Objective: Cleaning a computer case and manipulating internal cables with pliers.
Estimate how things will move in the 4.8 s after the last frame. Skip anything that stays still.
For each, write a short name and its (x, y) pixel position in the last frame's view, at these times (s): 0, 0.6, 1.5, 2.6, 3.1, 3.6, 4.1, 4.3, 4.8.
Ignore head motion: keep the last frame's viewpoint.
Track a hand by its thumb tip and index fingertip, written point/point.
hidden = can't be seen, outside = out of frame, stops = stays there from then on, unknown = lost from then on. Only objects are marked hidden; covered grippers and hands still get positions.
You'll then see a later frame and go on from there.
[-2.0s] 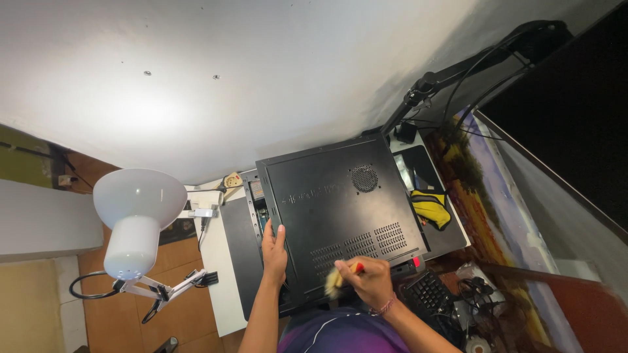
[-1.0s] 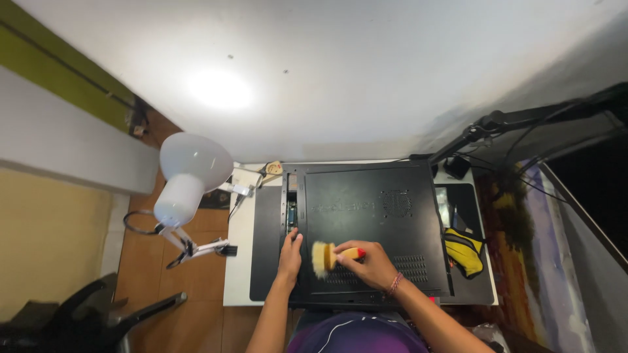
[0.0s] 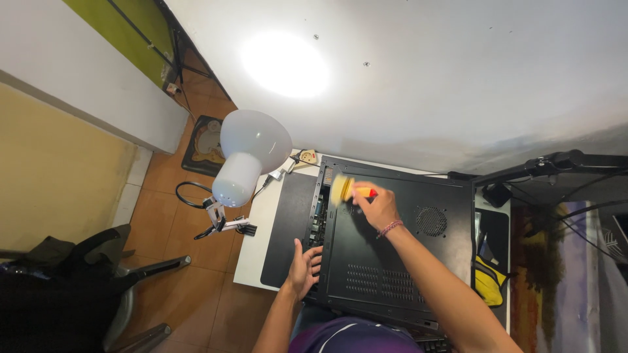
paintbrush with red-tipped wooden handle: (350, 190) (358, 167) (472, 198) (346, 258) (424, 247) (406, 207) (344, 207) (345, 202) (360, 239)
black computer case side panel: (397, 241) (397, 242) (396, 247) (392, 250) (387, 246) (392, 247) (384, 245) stops
left hand: (296, 240)/(328, 248) (301, 237)/(328, 248) (328, 249)/(328, 245) (319, 242)/(327, 242) (310, 235)/(326, 239) (316, 236)/(329, 238) (318, 240)/(321, 236) stops
right hand: (355, 191)/(353, 186) (361, 172)/(362, 165) (478, 196)/(475, 196) (354, 255)/(349, 258) (408, 249)/(412, 247) (391, 215)/(392, 216) (345, 221)/(343, 214) (339, 218)/(337, 214) (371, 235)/(365, 235)

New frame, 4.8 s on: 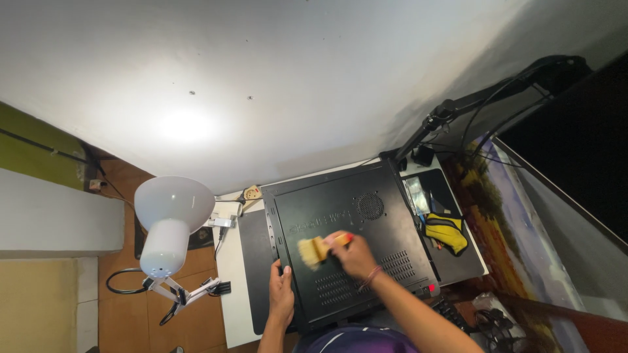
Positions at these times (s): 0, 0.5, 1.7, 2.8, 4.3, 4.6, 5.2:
paintbrush with red-tipped wooden handle: (323, 247) (424, 238) (476, 282) (453, 237) (448, 232) stops
black computer case side panel: (345, 240) (347, 242) (364, 235) (347, 238) (388, 147) (374, 143) (345, 145)
left hand: (288, 267)/(291, 259) (292, 264)/(292, 256) (308, 261)/(304, 253) (290, 273)/(286, 263) (292, 193)/(285, 185) (281, 180)/(272, 170) (276, 170)/(255, 163)
right hand: (330, 239)/(325, 242) (434, 230)/(433, 233) (481, 264)/(478, 267) (458, 258)/(464, 256) (482, 113)/(478, 119) (469, 119)/(468, 131) (426, 125)/(426, 130)

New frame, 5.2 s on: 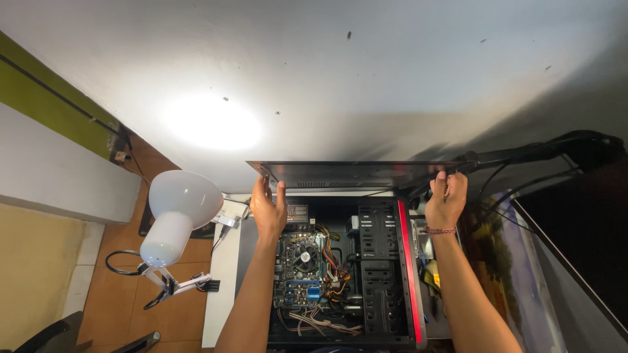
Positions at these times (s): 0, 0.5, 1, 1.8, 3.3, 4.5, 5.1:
black computer case side panel: (355, 175) (344, 168) (342, 168) (341, 165) (335, 168) stops
left hand: (281, 182)/(263, 171) (272, 173)/(265, 168) (280, 175)/(271, 172) (278, 175)/(270, 172) (287, 278)/(288, 270) (302, 324)/(297, 311) (303, 285)/(298, 294)
right hand: (441, 174)/(440, 178) (414, 166)/(418, 168) (407, 166)/(412, 171) (404, 162)/(409, 167) (356, 279)/(354, 273) (347, 296)/(343, 292) (347, 292)/(345, 287)

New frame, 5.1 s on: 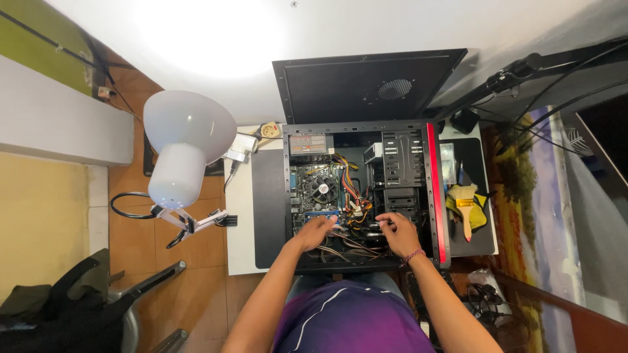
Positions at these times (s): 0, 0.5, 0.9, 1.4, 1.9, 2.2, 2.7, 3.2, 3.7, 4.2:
left hand: (334, 219)/(328, 229) (331, 235)/(321, 237) (327, 235)/(317, 232) (323, 235)/(313, 232) (328, 238)/(317, 232) (354, 225)/(347, 215) (355, 225)/(349, 225) (359, 201)/(352, 197) (354, 201)/(345, 194) (357, 198)/(350, 193)
right hand: (382, 223)/(379, 218) (402, 213)/(400, 207) (425, 203)/(426, 196) (423, 200)/(428, 199) (423, 201)/(429, 200) (424, 202)/(430, 202) (425, 203)/(430, 204) (423, 206)/(427, 205) (421, 210)/(425, 210) (462, 202)/(462, 200)

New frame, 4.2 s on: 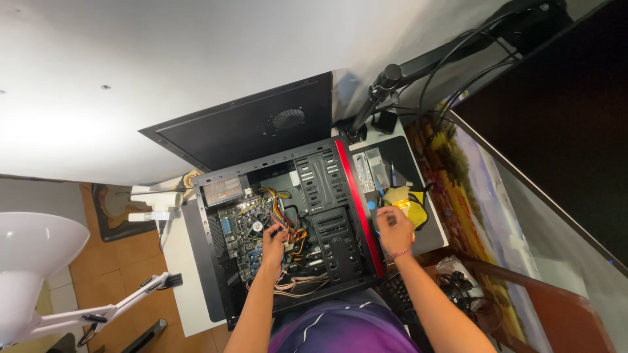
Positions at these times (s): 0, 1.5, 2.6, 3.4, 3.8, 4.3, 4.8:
blue-handled cutting pliers: (386, 239) (386, 239) (386, 228) (327, 247) (295, 278) (263, 282) (258, 286)
left hand: (285, 232)/(280, 227) (288, 233)/(284, 227) (286, 238)/(284, 228) (295, 260)/(295, 249) (291, 280)/(290, 278) (256, 284)/(259, 285) (255, 283)/(258, 285)
right hand: (379, 214)/(380, 211) (391, 213)/(411, 198) (382, 236)/(385, 228) (315, 246)/(319, 245) (294, 256)/(294, 266) (253, 285)/(269, 266) (251, 298)/(255, 281)

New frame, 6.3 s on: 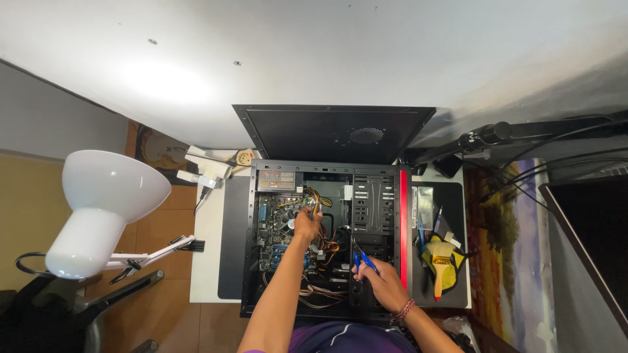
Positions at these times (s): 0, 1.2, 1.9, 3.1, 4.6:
blue-handled cutting pliers: (360, 258) (317, 240) (324, 236) (339, 263) (334, 247)
left hand: (321, 213)/(313, 209) (292, 207)/(288, 194) (288, 205)/(285, 199) (307, 202)/(301, 199) (309, 211)/(310, 213)
right hand: (362, 264)/(361, 277) (328, 228)/(324, 249) (335, 225)/(330, 246) (349, 255)/(345, 276) (345, 237)/(343, 257)

